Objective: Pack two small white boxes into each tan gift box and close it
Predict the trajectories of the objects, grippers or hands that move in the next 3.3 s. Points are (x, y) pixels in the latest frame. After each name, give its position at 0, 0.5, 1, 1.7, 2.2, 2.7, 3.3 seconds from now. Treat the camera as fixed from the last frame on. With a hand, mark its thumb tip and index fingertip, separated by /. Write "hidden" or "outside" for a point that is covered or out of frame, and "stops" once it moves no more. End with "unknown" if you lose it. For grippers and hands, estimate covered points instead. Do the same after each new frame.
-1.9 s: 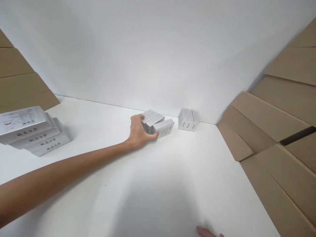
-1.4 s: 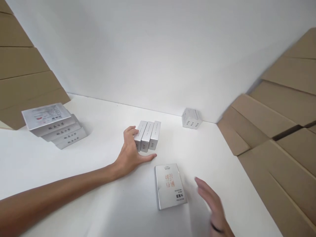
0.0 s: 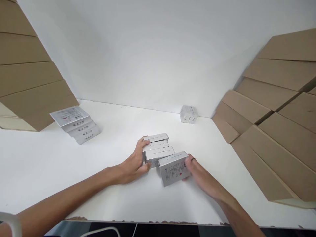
bunch of three small white boxes: (157, 149) (164, 160) (163, 165) (163, 163) (168, 162) (171, 164) (173, 163)
small white box: (174, 169) (175, 185) (178, 201) (177, 194) (175, 190) (181, 190) (175, 184)
left hand: (148, 163)/(151, 141) (155, 183)/(160, 153) (148, 158)/(153, 142) (151, 141)/(152, 134) (157, 152)/(158, 146) (164, 156)/(165, 136) (163, 203)/(170, 154)
right hand: (183, 159)/(175, 160) (174, 189)/(175, 163) (177, 213)/(177, 179) (175, 205)/(175, 171) (175, 198)/(182, 175) (180, 200)/(186, 161) (177, 202)/(179, 152)

